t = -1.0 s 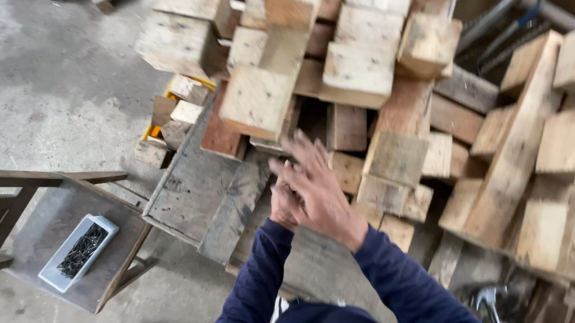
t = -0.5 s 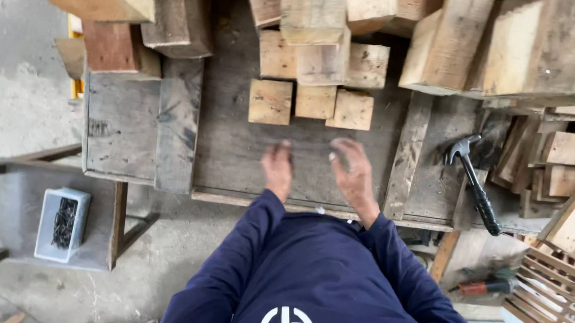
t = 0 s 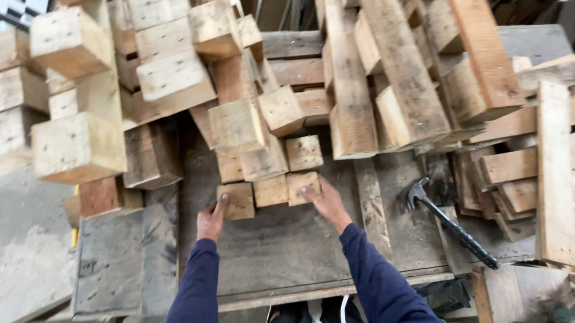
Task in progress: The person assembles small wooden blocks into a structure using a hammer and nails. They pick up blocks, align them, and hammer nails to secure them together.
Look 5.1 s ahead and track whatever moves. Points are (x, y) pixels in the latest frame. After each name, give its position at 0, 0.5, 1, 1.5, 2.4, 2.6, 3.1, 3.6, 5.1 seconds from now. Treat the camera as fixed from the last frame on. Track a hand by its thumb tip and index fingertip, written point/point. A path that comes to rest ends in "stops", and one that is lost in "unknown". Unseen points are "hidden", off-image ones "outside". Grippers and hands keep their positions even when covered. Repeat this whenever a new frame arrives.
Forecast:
tan wooden block with dark marks: (236, 201) (250, 223) (263, 236) (261, 244) (256, 252) (252, 247) (239, 260) (239, 252) (282, 209)
pale wooden block: (270, 191) (285, 215) (297, 230) (295, 234) (292, 249) stops
light brown wooden block: (304, 188) (315, 218) (324, 237) (322, 235) (317, 249) (315, 251) (315, 247) stops
left hand: (225, 204)/(221, 208) (239, 221)/(233, 223) (250, 252)/(225, 214) (254, 267)/(240, 221) (248, 279)/(233, 234) (247, 271)/(234, 231) (217, 277)/(230, 268) (217, 267)/(234, 277) (287, 233)/(260, 203)
right hand: (304, 198)/(311, 186) (321, 225)/(325, 211) (324, 258)/(329, 217) (321, 257)/(323, 219) (315, 267)/(313, 232) (314, 270)/(312, 233) (314, 267)/(312, 230) (314, 266)/(314, 230) (310, 264)/(307, 226)

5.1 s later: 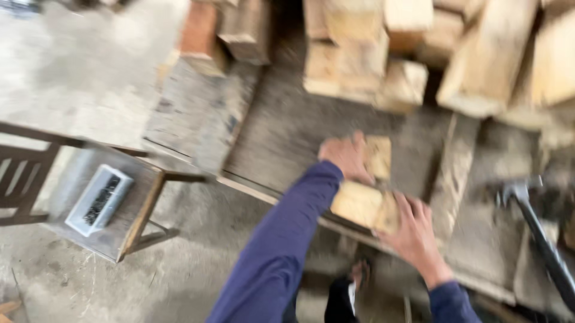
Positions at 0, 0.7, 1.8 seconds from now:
tan wooden block with dark marks: (376, 158) (282, 157) (317, 158)
light brown wooden block: (389, 214) (363, 207) hidden
left hand: (371, 183)/(356, 140) (279, 167)/(271, 158) (296, 145)/(293, 150)
right hand: (376, 230)/(397, 189) (337, 205)/(368, 159) (324, 172)/(337, 133)

